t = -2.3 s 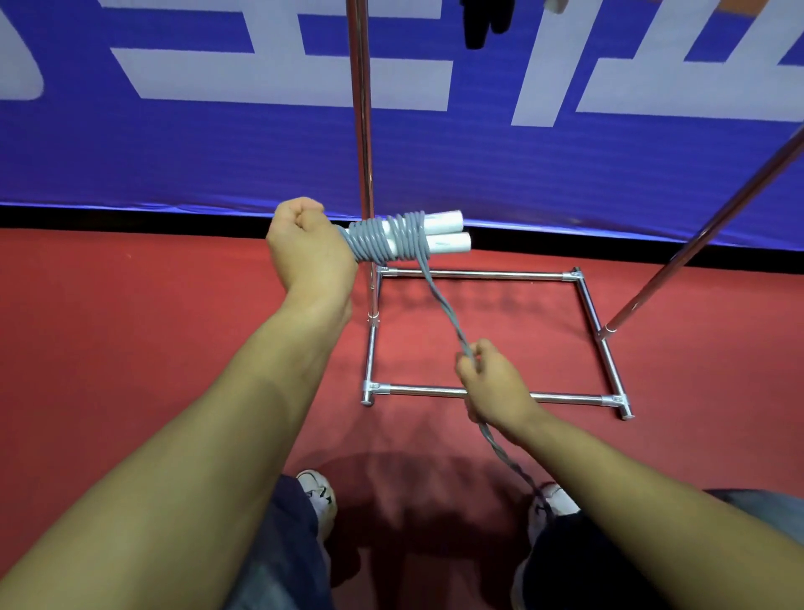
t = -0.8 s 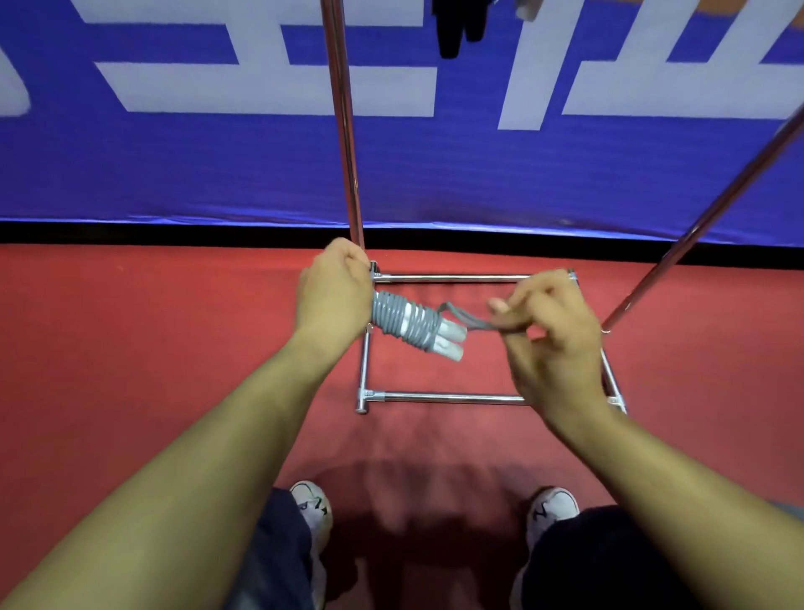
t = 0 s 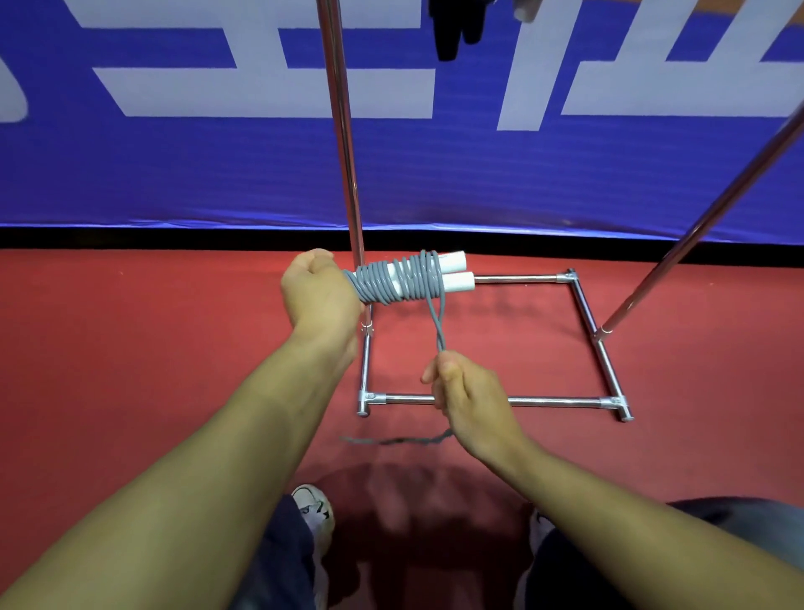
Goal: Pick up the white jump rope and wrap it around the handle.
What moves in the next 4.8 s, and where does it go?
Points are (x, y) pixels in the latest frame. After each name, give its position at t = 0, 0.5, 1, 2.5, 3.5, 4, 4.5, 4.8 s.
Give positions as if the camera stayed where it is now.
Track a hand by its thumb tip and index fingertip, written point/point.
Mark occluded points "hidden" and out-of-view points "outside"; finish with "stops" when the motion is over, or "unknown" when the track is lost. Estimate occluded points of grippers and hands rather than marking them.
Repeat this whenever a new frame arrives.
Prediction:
white-handled jump rope with gray cord: (400, 279) (392, 278) (376, 262) (398, 311) (370, 273) (352, 259) (325, 256) (357, 270)
left hand: (321, 260)/(338, 253) (308, 252)/(327, 243) (298, 255)/(309, 243) (325, 272)/(345, 270) (288, 259)/(298, 254) (283, 264)/(291, 258) (259, 271)/(264, 262) (299, 263)/(303, 259)
right hand: (442, 354)/(425, 380) (421, 396)/(436, 396) (434, 355)/(443, 422) (438, 366)/(442, 368) (425, 398)/(441, 399) (453, 357)/(435, 368) (440, 390)/(424, 396) (447, 399)/(466, 403)

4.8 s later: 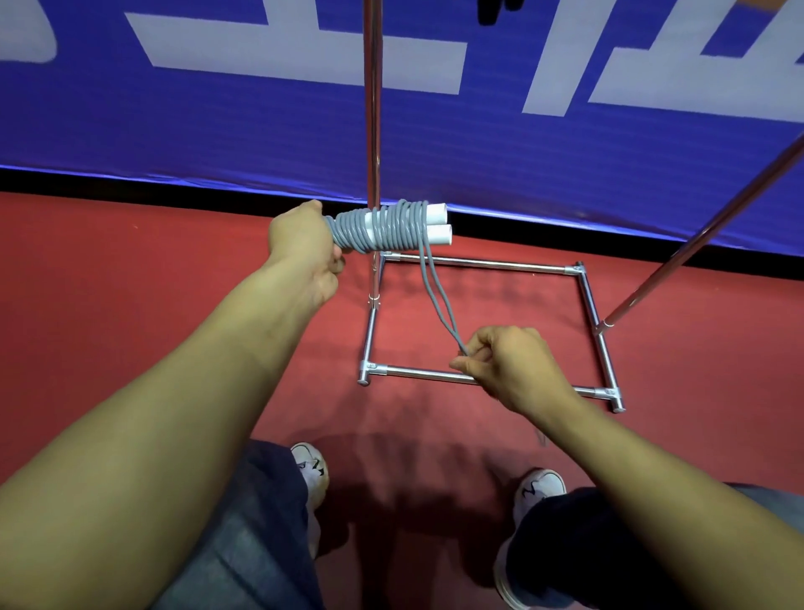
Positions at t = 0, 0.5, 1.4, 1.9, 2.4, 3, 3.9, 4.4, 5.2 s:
white-handled jump rope with gray cord: (378, 228) (363, 216) (419, 331) (411, 301) (426, 273) (451, 285) (407, 246) (394, 233) (423, 309)
left hand: (323, 216)/(328, 211) (305, 233)/(308, 208) (375, 284)/(393, 292) (349, 255)/(369, 255) (350, 253)/(366, 245) (380, 253)/(400, 250) (336, 222)/(354, 214) (326, 224)/(340, 213) (374, 250)/(394, 261)
right hand: (452, 362)/(470, 366) (479, 336)/(462, 336) (540, 299)/(522, 278) (480, 335)/(452, 329) (475, 313)/(476, 310) (502, 266)/(480, 307) (438, 363)/(456, 364) (477, 309)/(457, 316) (481, 301)/(483, 300)

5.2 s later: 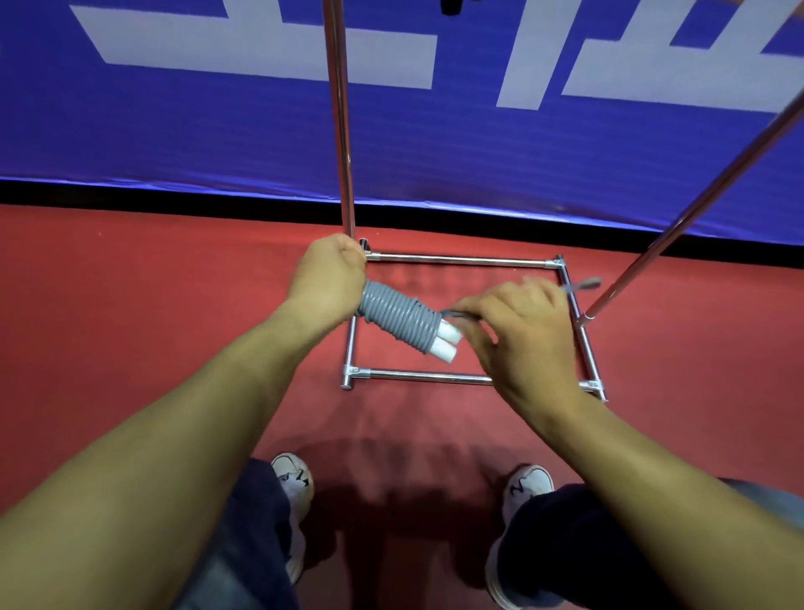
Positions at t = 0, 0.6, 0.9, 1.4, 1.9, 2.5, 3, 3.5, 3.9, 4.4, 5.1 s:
white-handled jump rope with gray cord: (398, 316) (409, 278) (405, 267) (379, 251) (395, 261) (375, 242) (404, 250) (364, 234) (394, 249) (364, 239) (433, 361)
left hand: (345, 255)/(366, 267) (331, 237)/(352, 240) (322, 233)/(344, 229) (298, 224)/(318, 217) (314, 224)/(333, 218) (291, 214)/(309, 208) (313, 216)/(331, 212) (279, 224)/(292, 210) (305, 218)/(323, 215) (277, 222)/(293, 215) (412, 268)/(430, 276)
right hand: (457, 306)/(459, 304) (443, 312)/(425, 352) (445, 296)/(429, 346) (437, 339)/(411, 335) (423, 354)/(417, 363) (442, 357)/(423, 347) (429, 346)/(412, 359) (457, 322)/(437, 316) (451, 343)/(444, 351) (462, 315)/(430, 325) (420, 336)/(420, 330)

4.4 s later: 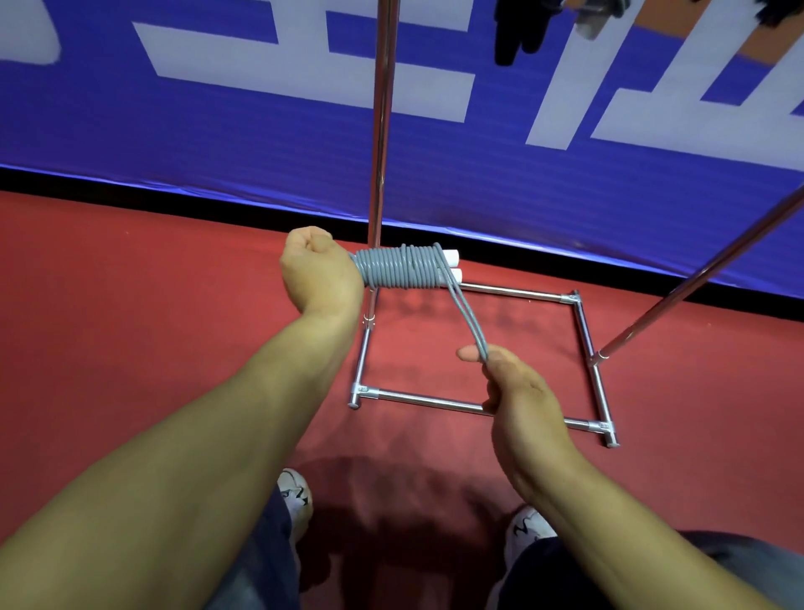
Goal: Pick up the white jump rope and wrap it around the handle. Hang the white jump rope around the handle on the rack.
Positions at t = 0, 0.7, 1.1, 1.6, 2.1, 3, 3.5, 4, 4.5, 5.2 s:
white-handled jump rope with gray cord: (398, 268) (458, 395) (465, 388) (452, 385) (459, 392) (452, 386) (450, 389) (451, 393) (464, 392) (464, 307)
left hand: (313, 244)/(331, 239) (443, 301)/(462, 310) (468, 289)/(463, 322) (473, 282)/(466, 311) (493, 293)/(486, 323) (456, 267)/(482, 309) (471, 277)/(479, 309) (456, 265)/(467, 308) (470, 299)/(469, 309) (468, 327)/(490, 281)
right hand: (490, 352)/(458, 360) (445, 369)/(446, 363) (467, 350)/(470, 340) (486, 322)/(458, 320) (481, 318)/(486, 327) (470, 330)/(474, 323) (467, 327)/(466, 318) (453, 327)/(449, 320) (463, 322)/(461, 308) (457, 315)/(467, 329)

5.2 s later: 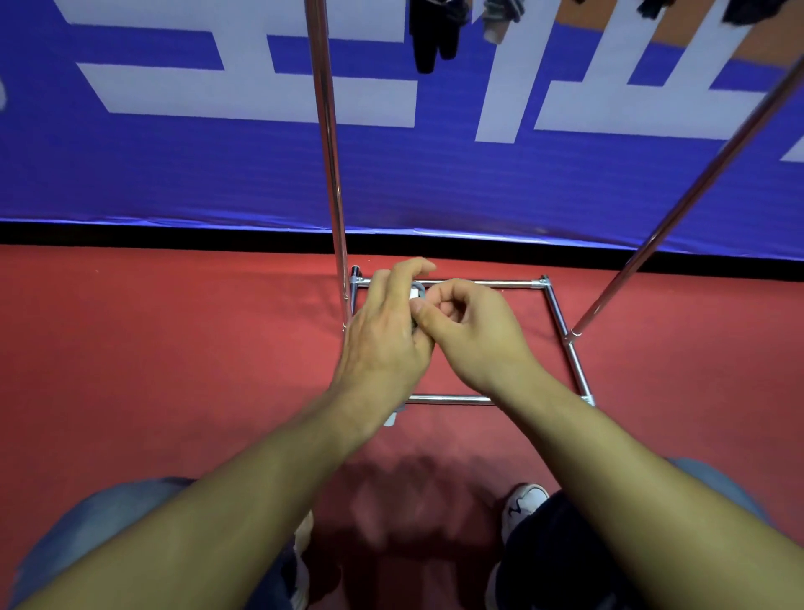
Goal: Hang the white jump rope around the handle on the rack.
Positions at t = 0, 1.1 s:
white-handled jump rope with gray cord: (416, 297) outside
left hand: (422, 315)/(436, 270) outside
right hand: (411, 305)/(421, 316) outside

